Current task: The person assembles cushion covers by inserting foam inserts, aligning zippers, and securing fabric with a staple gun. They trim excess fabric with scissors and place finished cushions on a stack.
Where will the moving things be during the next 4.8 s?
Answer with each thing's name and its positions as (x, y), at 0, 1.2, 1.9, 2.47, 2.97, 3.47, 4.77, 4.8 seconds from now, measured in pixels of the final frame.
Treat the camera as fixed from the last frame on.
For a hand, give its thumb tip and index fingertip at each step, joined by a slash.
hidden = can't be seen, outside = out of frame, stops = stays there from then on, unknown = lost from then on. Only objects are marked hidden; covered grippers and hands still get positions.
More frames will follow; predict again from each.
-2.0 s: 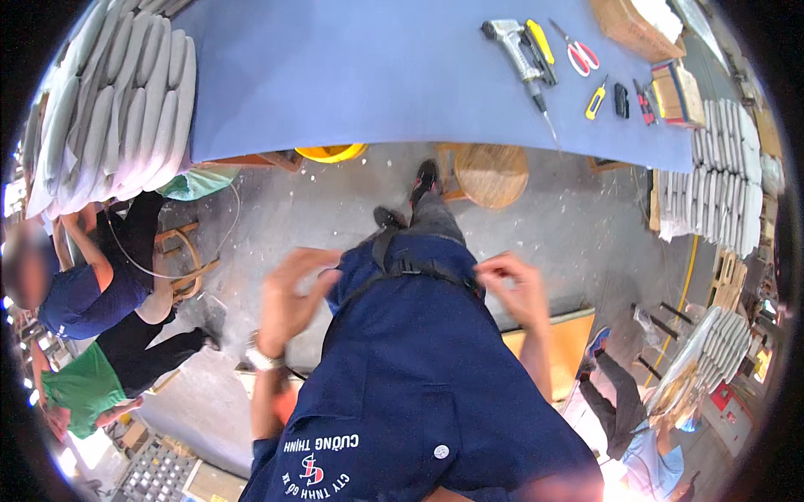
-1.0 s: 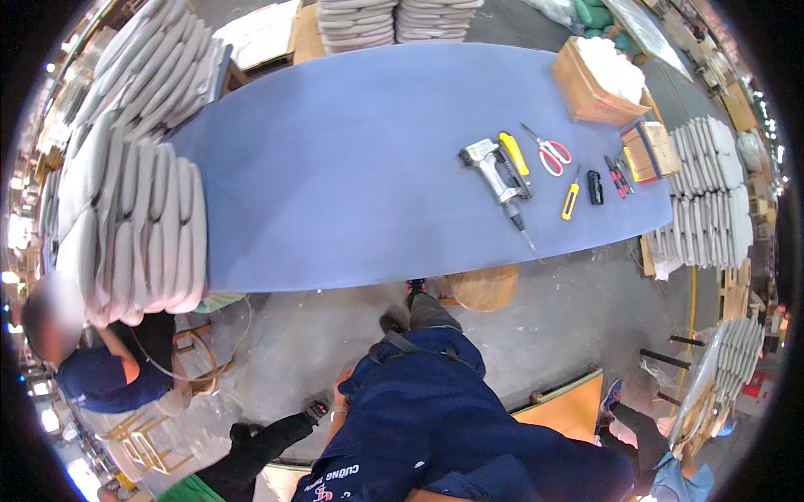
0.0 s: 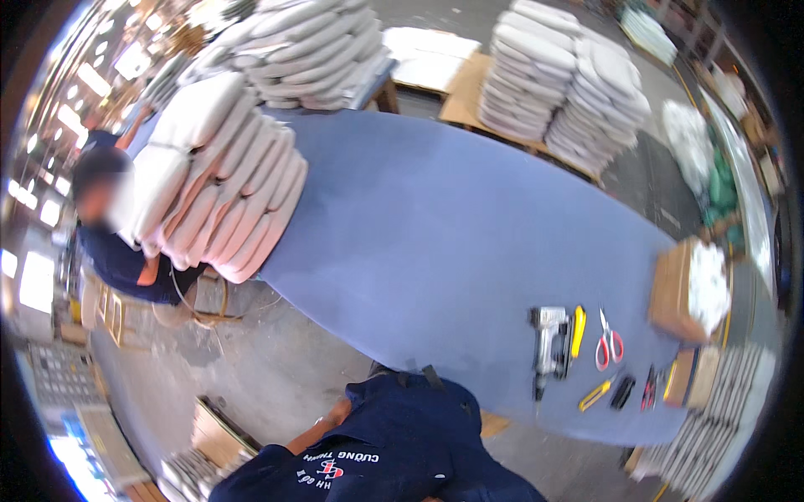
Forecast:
grey fabric-covered cushion: hidden outside outside outside outside (342, 8) (418, 330) (424, 322)
left hand: (357, 390)/(357, 389) (351, 402)/(349, 409) (363, 75)/(363, 73) outside outside outside (336, 265)/(355, 287) (338, 264)/(359, 288)
right hand: (529, 394)/(530, 393) (515, 380)/(516, 380) (439, 259)/(458, 245) (434, 268)/(453, 256) (429, 256)/(448, 245) (467, 284)/(471, 280) (586, 274)/(520, 254) (602, 266)/(537, 244)

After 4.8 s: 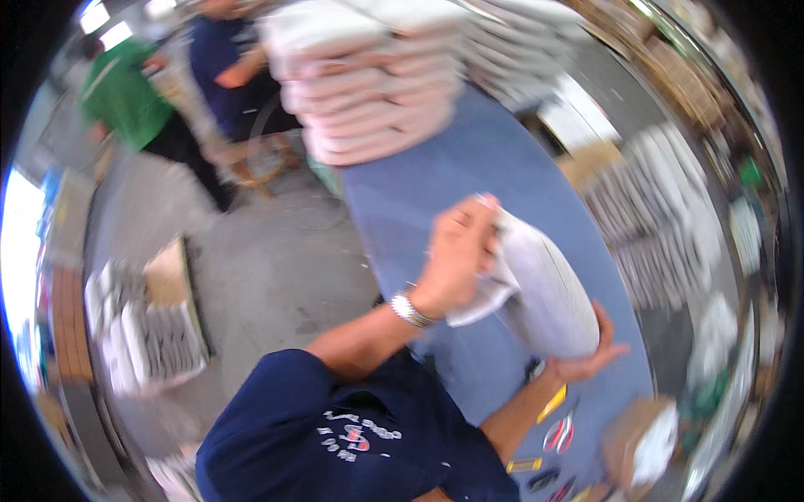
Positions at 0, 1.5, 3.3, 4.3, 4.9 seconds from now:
grey fabric-covered cushion: (538, 284) (398, 256) (493, 242) (522, 288) (509, 246)
left hand: (491, 200)/(491, 228) (272, 183)/(297, 185) (511, 186)/(487, 180) (510, 262)/(486, 211) (597, 271)/(584, 255)
right hand: (625, 352)/(596, 304) (469, 284)/(468, 269) unknown

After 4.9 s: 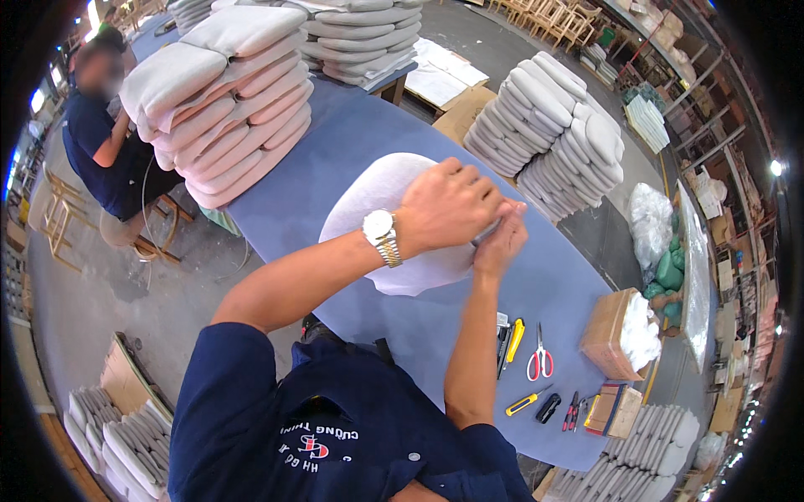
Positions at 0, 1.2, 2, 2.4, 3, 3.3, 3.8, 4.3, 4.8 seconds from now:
grey fabric-covered cushion: (396, 220) (404, 189) (443, 292) (370, 234) (413, 225) (419, 196) (392, 189) (423, 196) (451, 222)
left hand: (497, 208)/(477, 199) (473, 196)/(496, 167) (353, 281)/(372, 254) (313, 155)/(332, 128) (474, 168)/(476, 167) (409, 222)/(431, 159) (368, 187)/(433, 168) (420, 188)/(437, 161) (440, 228)/(468, 176)
right hand: (522, 205)/(489, 194) (526, 187)/(496, 195) (572, 320)/(551, 307) (469, 319)/(458, 305) (474, 197)/(492, 178) (479, 187)/(484, 171) (402, 211)/(454, 171) (427, 191)/(474, 197) (514, 176)/(497, 210)

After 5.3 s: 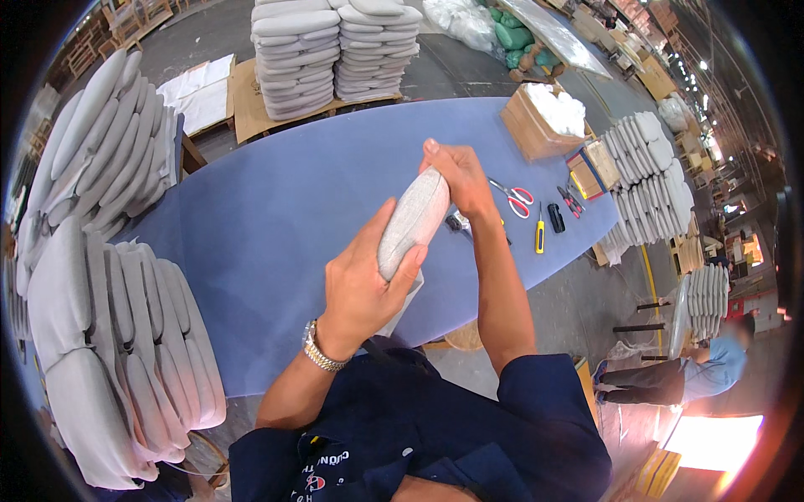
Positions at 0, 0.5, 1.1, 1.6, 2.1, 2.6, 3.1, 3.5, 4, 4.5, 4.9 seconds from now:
grey fabric-covered cushion: (412, 232) (422, 258) (437, 235) (399, 222) (414, 221) (408, 228) (386, 257) (401, 246) (422, 207) (400, 190) (397, 193)
left hand: (421, 253)/(386, 205) (476, 483)/(526, 420) (420, 292)/(409, 238) (375, 218)/(383, 190) (401, 214)/(408, 181) (379, 218)/(386, 197) (362, 184)/(371, 191) (389, 165)/(388, 167) (404, 161)/(404, 157) (398, 181)/(405, 188) (399, 198)/(405, 202)
right hand: (426, 142)/(420, 179) (492, 136)/(448, 171) (486, 140)/(446, 155) (418, 223)/(422, 185) (431, 189)/(432, 178) (409, 182)/(413, 166) (392, 150)/(387, 152) (395, 147)/(388, 154) (413, 155)/(406, 162) (406, 160)/(402, 174) (403, 170)/(402, 186)

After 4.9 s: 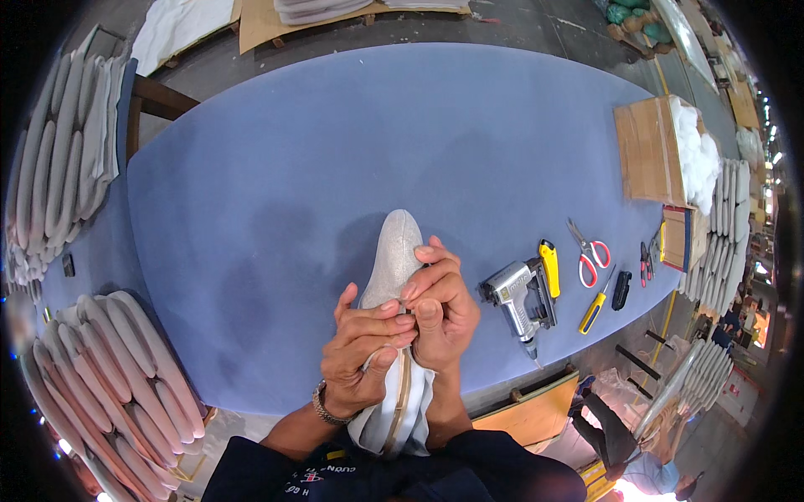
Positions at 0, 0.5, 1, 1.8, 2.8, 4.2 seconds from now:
grey fabric-covered cushion: (397, 336) (405, 352) (424, 347) (438, 344) stops
silver pneumatic staple gun: (520, 299) (520, 299) (519, 294) (532, 312) (524, 298) (511, 282)
left hand: (397, 346)/(409, 340) (427, 244)/(450, 219) (456, 253)/(450, 206) (455, 280)/(466, 206) (454, 283)/(459, 199) (463, 178)/(470, 222)
right hand: (418, 304)/(414, 308) (432, 296)/(424, 296) (499, 319)/(522, 285) (526, 335)/(519, 260) (521, 322)/(486, 246) (505, 317)/(473, 220)

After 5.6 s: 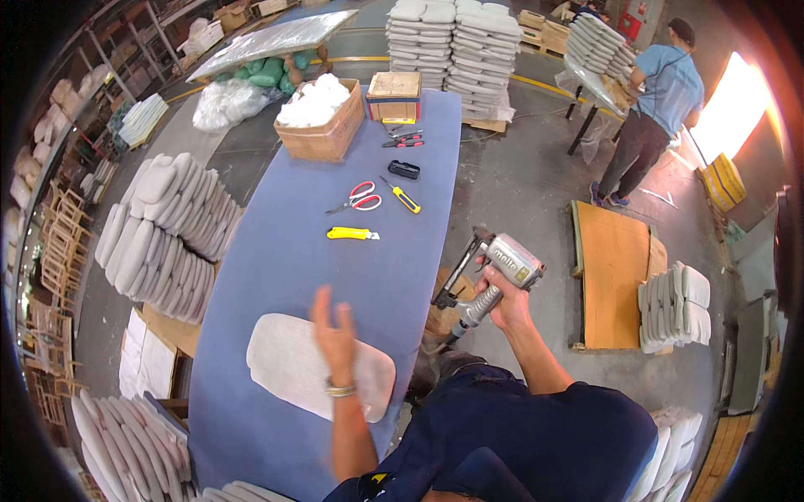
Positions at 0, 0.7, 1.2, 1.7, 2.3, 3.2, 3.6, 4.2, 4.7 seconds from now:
silver pneumatic staple gun: (490, 279) (623, 239) (603, 199) (580, 141) (527, 88) (490, 84) (488, 77) (485, 71) (485, 72)
tan box lid: (394, 85) (394, 85) (394, 85) (394, 85) (385, 96) (379, 99) (370, 117) (369, 113) (368, 110)
left hand: (343, 307)/(325, 291) (610, 270)/(606, 238) (600, 199)/(594, 184) (446, 98)/(435, 102) (379, 108)/(374, 117) (387, 118)/(381, 114) (382, 140)/(373, 131) (382, 129)/(374, 122) (385, 117)/(378, 113)
right hand: (484, 274)/(484, 255) (646, 240)/(629, 217) (626, 208)/(616, 194) (599, 127)/(586, 112) (539, 73)/(524, 65) (507, 67)/(489, 60) (502, 70)/(489, 72) (498, 67)/(486, 68) (495, 66)/(481, 68)

